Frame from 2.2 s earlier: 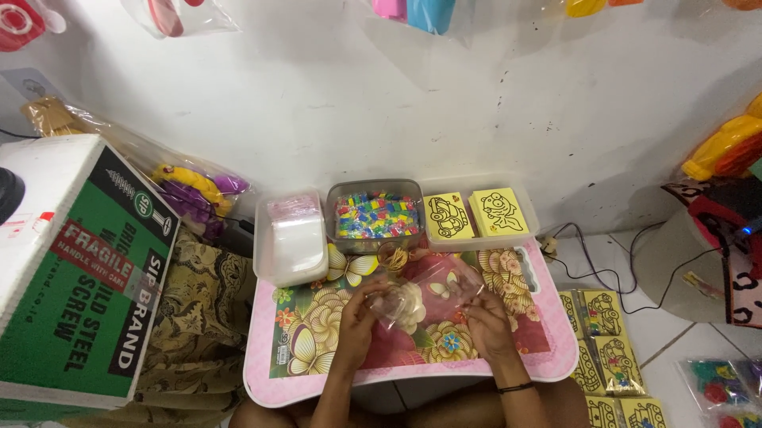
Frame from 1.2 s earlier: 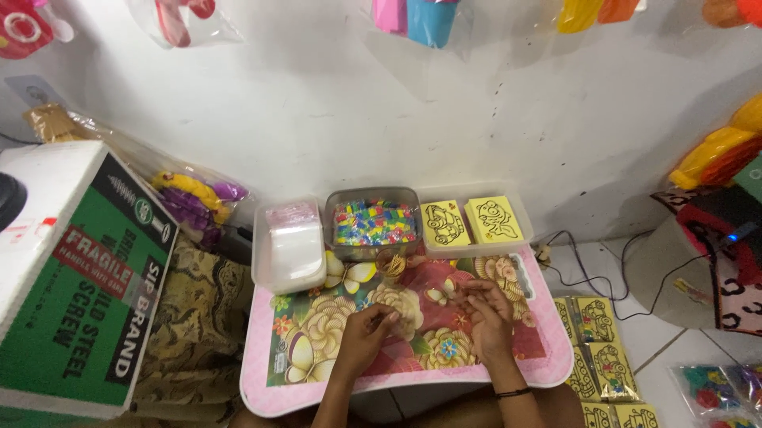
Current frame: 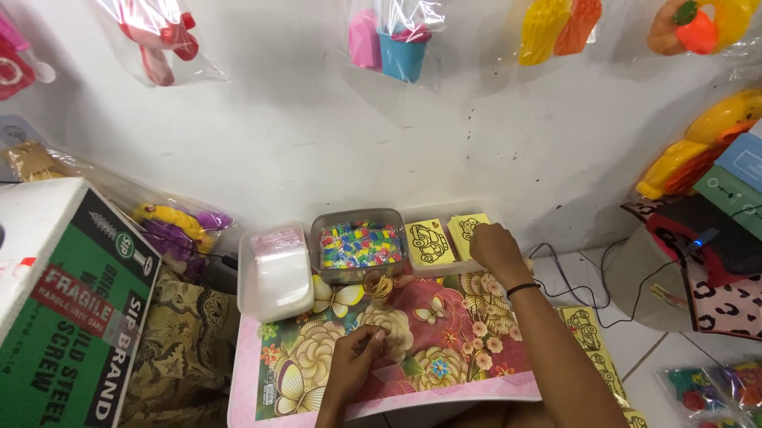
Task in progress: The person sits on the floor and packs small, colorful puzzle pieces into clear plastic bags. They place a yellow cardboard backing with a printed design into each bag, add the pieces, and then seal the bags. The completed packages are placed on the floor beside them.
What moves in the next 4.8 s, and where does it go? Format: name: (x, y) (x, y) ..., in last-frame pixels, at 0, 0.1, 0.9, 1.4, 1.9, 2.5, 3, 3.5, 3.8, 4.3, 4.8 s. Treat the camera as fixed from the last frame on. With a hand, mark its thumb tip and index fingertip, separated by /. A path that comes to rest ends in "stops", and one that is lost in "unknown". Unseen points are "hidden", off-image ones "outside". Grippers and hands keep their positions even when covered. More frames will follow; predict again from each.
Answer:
clear plastic bag: (402, 326) (401, 326) (396, 331) (396, 334) (390, 327) (397, 337) (399, 341) (399, 349) (399, 347) (401, 332) (402, 331)
yellow card with fish drawing: (470, 232) (470, 231) (469, 284) (458, 290) (446, 293) (438, 314) (429, 319) (423, 325) (418, 324) stops
left hand: (381, 336)/(389, 337) (380, 336)/(389, 337) (379, 337)/(386, 339) (381, 336)/(387, 337) (383, 335)/(385, 341) (385, 337)/(389, 336) (386, 338)/(392, 338) (384, 335)/(390, 337) (383, 336)/(388, 331) (371, 325)/(385, 334) (366, 323)/(381, 322)
right hand: (478, 242)/(482, 247) (479, 243)/(482, 248) (496, 288)/(491, 277) (470, 304)/(489, 278) (464, 307)/(476, 280) (460, 310)/(459, 290) (458, 312)/(456, 298) (439, 319)/(442, 307) (442, 315)/(443, 304) (445, 315)/(440, 305) (439, 319)/(441, 307)

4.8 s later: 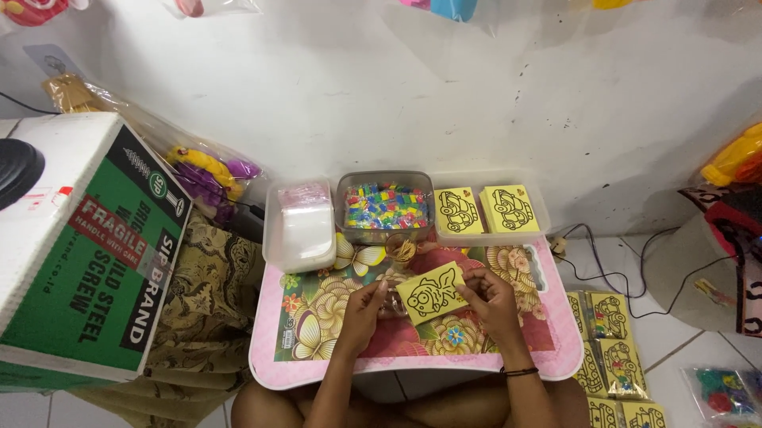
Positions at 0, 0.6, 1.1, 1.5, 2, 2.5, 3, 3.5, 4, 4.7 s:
yellow card with fish drawing: (433, 292) (429, 290) (416, 296) (412, 298) (409, 293) (406, 291) (407, 295) (406, 298) (403, 295) (393, 293)
left hand: (384, 285)/(399, 287) (399, 296)/(403, 295) (399, 297)/(402, 295) (396, 294)/(400, 295) (390, 290)/(398, 284) (387, 288)/(394, 280) (388, 289)/(395, 285) (390, 292)/(395, 280) (388, 290)/(394, 280) (376, 290)/(379, 278)
right hand: (458, 290)/(461, 279) (464, 288)/(460, 284) (457, 293)/(452, 289) (456, 300)/(451, 293) (463, 290)/(453, 288) (459, 297)/(448, 289) (450, 305)/(443, 282) (454, 307)/(443, 285) (462, 293)/(457, 292) (486, 274)/(478, 270)

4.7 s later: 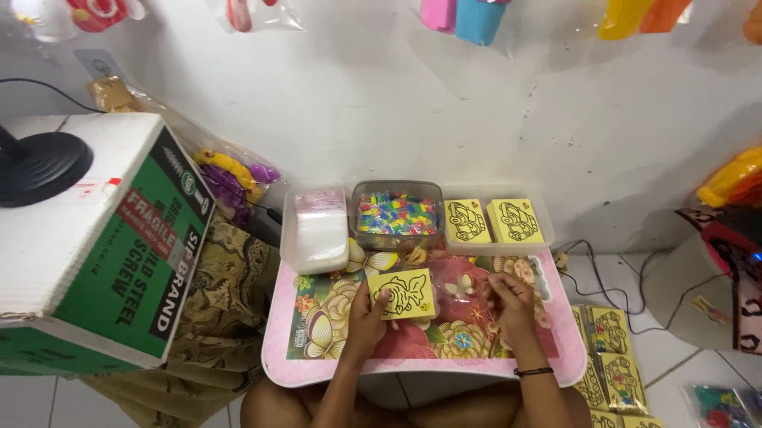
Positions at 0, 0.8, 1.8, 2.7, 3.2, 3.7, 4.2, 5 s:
clear plastic bag: (419, 291) (404, 289) (411, 293) (417, 301) (417, 300) (421, 306) (421, 313) (425, 316)
yellow card with fish drawing: (402, 295) (390, 291) (397, 294) (403, 302) (404, 301) (410, 306) (410, 313) (414, 316)
small bunch of colorful pieces: hidden hidden (427, 203) (440, 300) (419, 299) (416, 293) (414, 301) (410, 300)
left hand: (386, 291)/(389, 280) (374, 286)/(378, 281) (380, 288)/(384, 279) (388, 294)/(391, 279) (389, 293)/(393, 280) (394, 298)/(398, 284) (401, 301)/(402, 296) (400, 299)/(404, 301)
right hand: (492, 280)/(484, 276) (405, 214)/(396, 208) (425, 208)/(425, 205) (457, 302)/(454, 286) (436, 299)/(439, 273) (420, 296)/(425, 292) (427, 310)/(424, 299) (425, 308)/(427, 305)

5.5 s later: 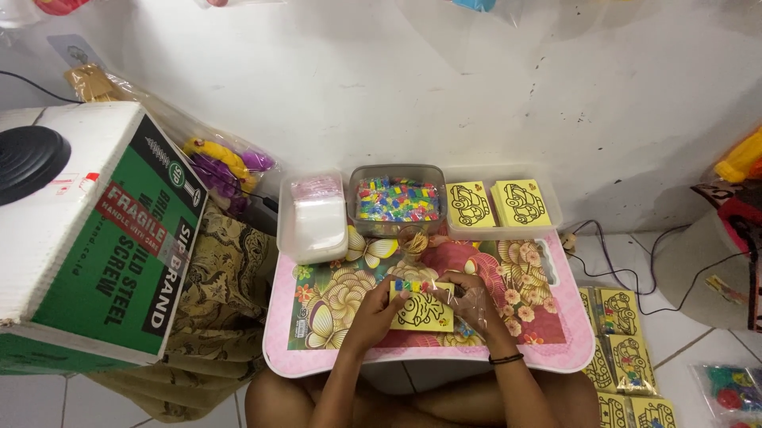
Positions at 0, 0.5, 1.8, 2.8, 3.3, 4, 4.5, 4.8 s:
clear plastic bag: (432, 306) (430, 302) (368, 268) (379, 273) (406, 284) (413, 285) stops
yellow card with fish drawing: (421, 306) (418, 304) (363, 275) (374, 278) (396, 287) stops
small bunch of colorful pieces: (413, 287) (409, 284) (340, 272) (351, 271) (374, 274) (387, 281) stops
thin wooden stick: hidden hidden hidden (440, 239) (442, 271) hidden hidden hidden
left hand: (403, 296)/(407, 294) (394, 288)/(403, 281) (333, 281)/(337, 268) (344, 281)/(350, 268) (366, 280)/(374, 268) (392, 290)/(385, 269) stops
right hand: (430, 292)/(432, 291) (434, 282)/(434, 287) (413, 265)/(414, 260) (451, 240)/(447, 236) (451, 275)/(447, 272) (434, 289)/(433, 281) (434, 290)/(433, 283) (434, 293)/(430, 288)

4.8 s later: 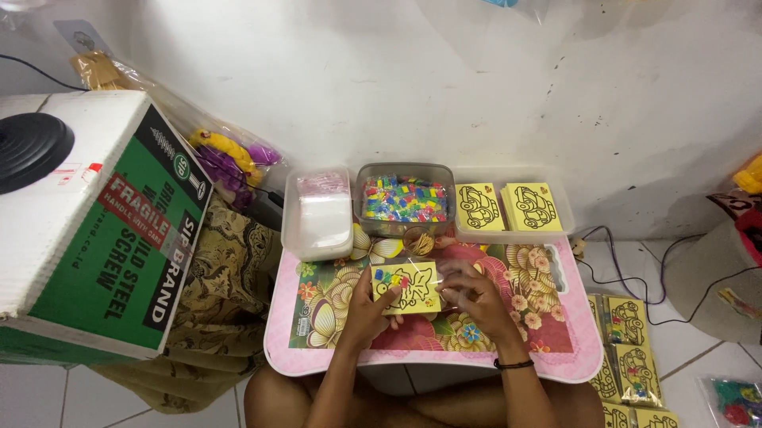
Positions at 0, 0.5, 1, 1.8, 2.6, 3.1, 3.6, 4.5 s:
right hand: (440, 295)/(437, 289) (455, 288)/(443, 289) (438, 307)/(444, 294) (437, 307)/(446, 299) (437, 306)/(440, 293) (437, 307)/(439, 293) (432, 307)/(427, 297) (429, 318)/(421, 292)

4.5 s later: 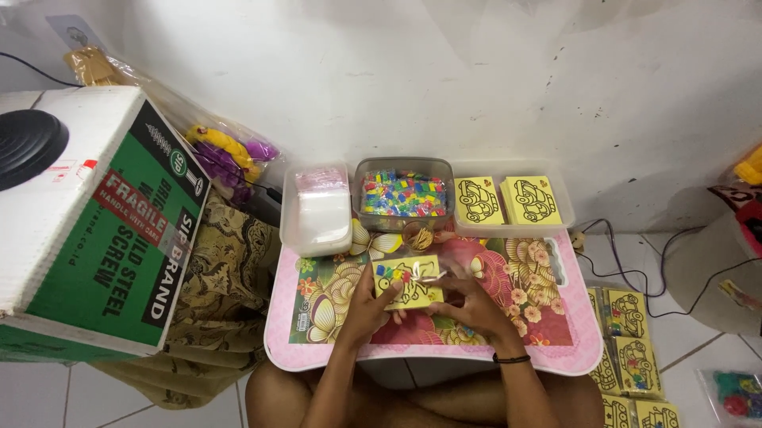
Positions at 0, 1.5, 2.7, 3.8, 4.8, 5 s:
clear plastic bag: (417, 282) (421, 282) (430, 300) (428, 309) (436, 308) (436, 308)
yellow card with fish drawing: (408, 282) (410, 283) (430, 309) (429, 311) (437, 310) (437, 310)
small bunch of colorful pieces: (394, 276) (396, 277) (435, 324) (435, 325) (448, 323) (447, 321)
left hand: (397, 284)/(392, 262) (397, 284)/(394, 262) (403, 290)/(396, 257) (401, 282)/(406, 282) stops
right hand: (430, 313)/(422, 287) (437, 298)/(432, 271) (450, 287)/(457, 247) (445, 285)/(443, 277) (449, 275)/(444, 269) (450, 274)/(446, 268)

